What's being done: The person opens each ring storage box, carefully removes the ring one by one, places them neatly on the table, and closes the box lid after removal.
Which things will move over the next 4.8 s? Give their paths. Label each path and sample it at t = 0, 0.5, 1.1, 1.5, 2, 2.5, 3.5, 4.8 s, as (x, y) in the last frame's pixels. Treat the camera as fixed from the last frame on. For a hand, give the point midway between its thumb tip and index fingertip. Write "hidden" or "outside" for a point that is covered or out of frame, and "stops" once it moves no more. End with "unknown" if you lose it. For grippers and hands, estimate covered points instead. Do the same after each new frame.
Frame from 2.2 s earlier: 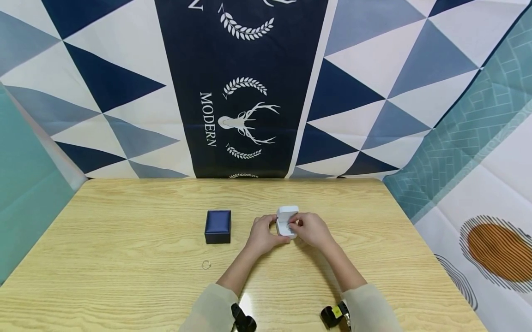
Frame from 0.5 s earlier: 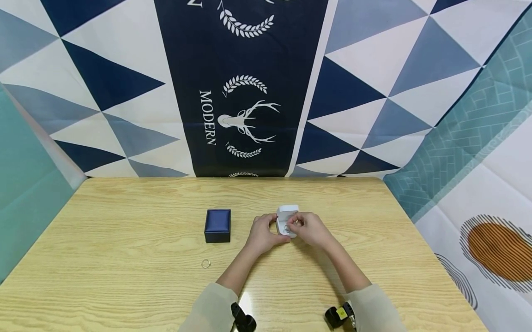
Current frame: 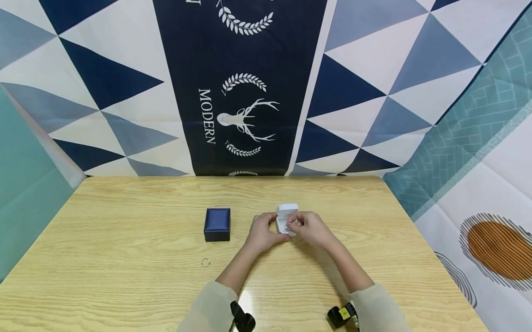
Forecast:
thin silver ring: (288, 228) (287, 229) (286, 232) (284, 236) (282, 237) (281, 242) (280, 250) (279, 255)
right hand: (297, 226) (297, 228) (295, 231) (293, 234) (292, 236) (290, 239) (289, 246) (287, 253)

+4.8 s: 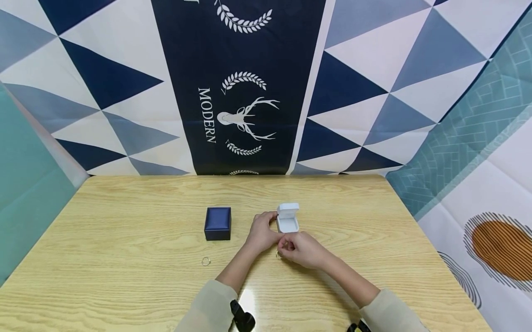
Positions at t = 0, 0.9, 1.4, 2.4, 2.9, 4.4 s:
right hand: (288, 253) (286, 253) (286, 253) (285, 253) (288, 249) (312, 215)

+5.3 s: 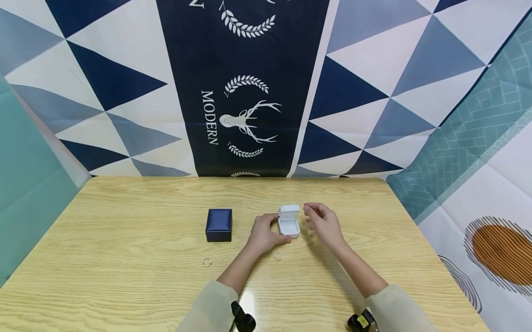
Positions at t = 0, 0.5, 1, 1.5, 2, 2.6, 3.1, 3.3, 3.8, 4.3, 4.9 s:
right hand: (313, 205) (308, 204) (302, 205) (300, 206) (300, 208) (300, 211) (300, 213) stops

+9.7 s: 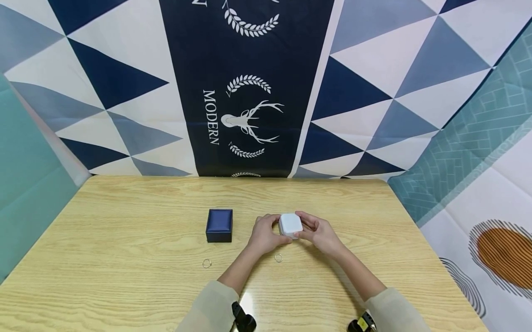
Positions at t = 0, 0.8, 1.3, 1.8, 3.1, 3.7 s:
left hand: (296, 227) (297, 227) (296, 227) (295, 227) (289, 234) (282, 235)
right hand: (304, 223) (304, 223) (305, 223) (309, 217) (315, 215) (315, 215)

